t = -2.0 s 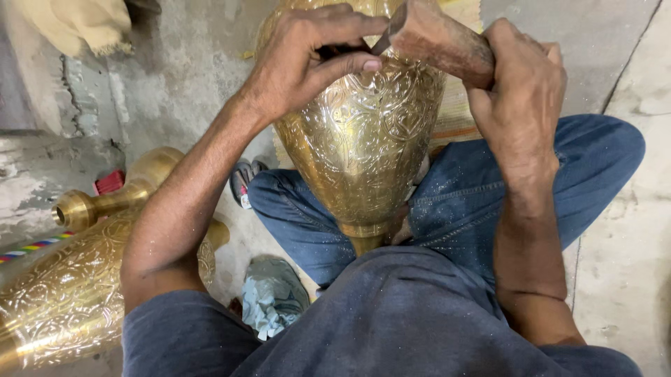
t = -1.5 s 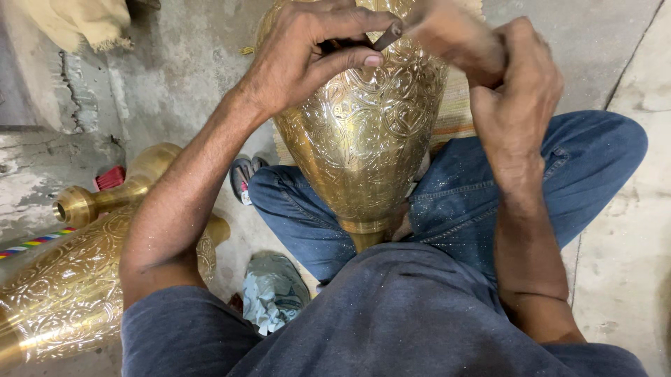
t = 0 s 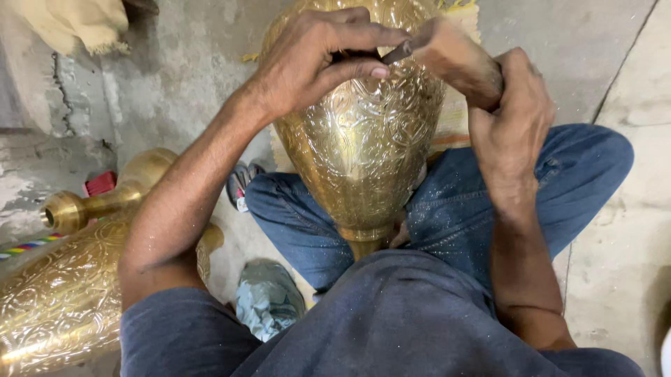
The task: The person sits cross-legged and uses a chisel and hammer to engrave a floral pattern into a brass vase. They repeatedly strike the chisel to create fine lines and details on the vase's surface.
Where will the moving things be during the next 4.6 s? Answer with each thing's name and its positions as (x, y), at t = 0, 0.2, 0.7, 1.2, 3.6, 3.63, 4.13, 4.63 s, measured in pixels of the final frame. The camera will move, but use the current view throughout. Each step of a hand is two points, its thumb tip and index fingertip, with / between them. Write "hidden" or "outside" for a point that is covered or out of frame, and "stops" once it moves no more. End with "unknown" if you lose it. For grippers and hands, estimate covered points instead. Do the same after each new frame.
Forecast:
small metal chisel: (395, 53) (398, 54) (216, 83) (267, 104) (351, 5) stops
wooden mallet stick: (472, 71) (472, 68) (486, 49) (478, 48) outside outside outside outside
left hand: (386, 77)/(403, 39) (388, 77)/(408, 38) (220, 58)/(209, 40) (262, 80)/(269, 75) (366, 18)/outside (367, 17)/outside (364, 21)/outside (364, 22)/outside
right hand: (480, 86)/(495, 87) (480, 85)/(494, 81) (462, 14)/(450, 26) (465, 0)/(436, 5) outside outside outside outside

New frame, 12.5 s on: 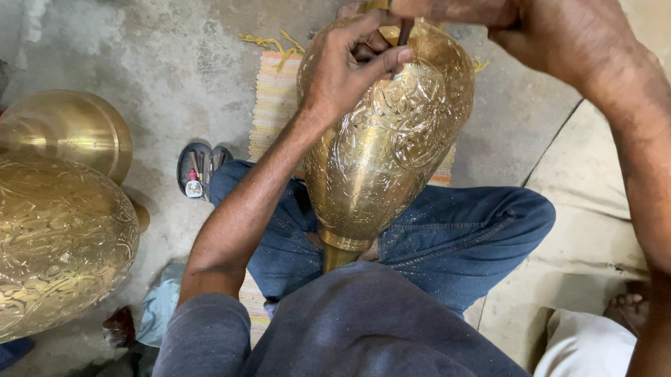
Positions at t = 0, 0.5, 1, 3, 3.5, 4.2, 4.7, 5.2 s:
small metal chisel: (404, 36) (403, 36) (403, 37) (397, 44) (398, 42) (399, 44) (400, 46) (400, 52)
wooden mallet stick: (482, 9) (498, 7) (511, 8) hidden hidden (520, 14) (517, 46) (477, 28)
left hand: (405, 54)/(399, 17) (404, 58)/(398, 20) (402, 57)/(397, 20) (399, 63)/(396, 31) (399, 62)/(397, 28) (399, 65)/(397, 28) (398, 71)/(396, 33) (398, 72)/(396, 41)

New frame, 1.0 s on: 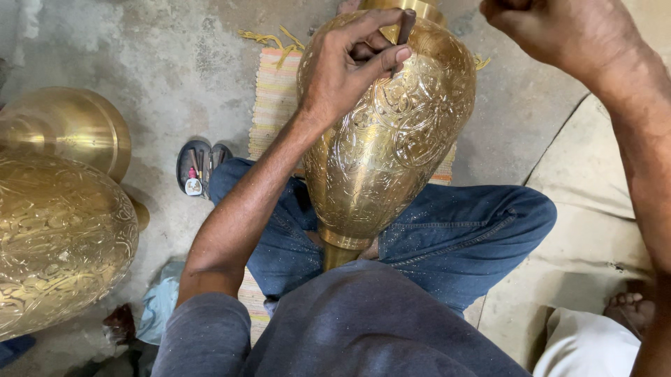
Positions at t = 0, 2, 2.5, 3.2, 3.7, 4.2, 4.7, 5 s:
small metal chisel: (404, 34) (398, 41) (399, 38) (400, 40) (401, 43) (401, 48) (383, 46) (372, 44)
wooden mallet stick: (514, 4) hidden hidden (523, 10) (519, 42) (479, 24) (476, 65) (481, 234)
left hand: (403, 54)/(398, 16) (400, 60)/(396, 28) (400, 59)/(398, 24) (400, 62)/(398, 24) (399, 68)/(397, 29) (399, 69)/(397, 38) (383, 64)/(390, 28) (377, 61)/(371, 21)

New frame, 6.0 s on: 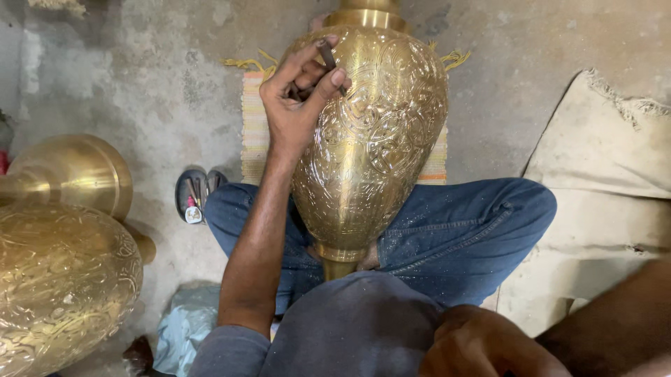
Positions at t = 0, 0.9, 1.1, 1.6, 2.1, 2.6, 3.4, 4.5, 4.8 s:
small metal chisel: (329, 61) (331, 67) (330, 64) (385, 34) (392, 38) stops
wooden mallet stick: (437, 330) (460, 318) (471, 259) (503, 65) (460, 71) (479, 33) (476, 36) (499, 52) (495, 60)
left hand: (339, 72)/(326, 35) (334, 72)/(326, 53) (335, 73)/(322, 42) (381, 60)/(377, 33) (390, 63)/(398, 24) (391, 64)/(399, 28) (390, 64)/(398, 30) (387, 63)/(395, 27) (388, 61)/(396, 25)
right hand: outside outside (484, 248)/(499, 238) (479, 92)/(503, 72) (466, 99)/(476, 70) (479, 42)/(496, 22) (468, 52)/(487, 43) (470, 49)/(482, 45) (495, 20)/(504, 28)

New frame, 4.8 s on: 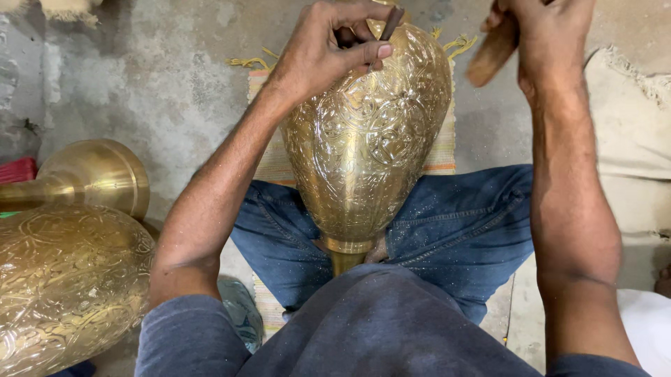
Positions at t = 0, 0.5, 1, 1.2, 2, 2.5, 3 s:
small metal chisel: (389, 27) (392, 28) (391, 37) (384, 42) (383, 67) (349, 76) (352, 79)
wooden mallet stick: (500, 42) (479, 21) (483, 26) (463, 43) (457, 88) (440, 57) (378, 33)
left hand: (388, 50)/(394, 12) (388, 50)/(395, 14) (385, 59)/(392, 22) (376, 67)/(384, 31) (374, 86)/(385, 53) (357, 91)/(343, 65) (361, 96)/(346, 74)
right hand: outside/(508, 8) (468, 43)/(497, 39) (464, 56)/(480, 37) (459, 65)/(480, 51) (462, 107)/(470, 86) (450, 71)/(458, 44) (444, 57)/(463, 52)

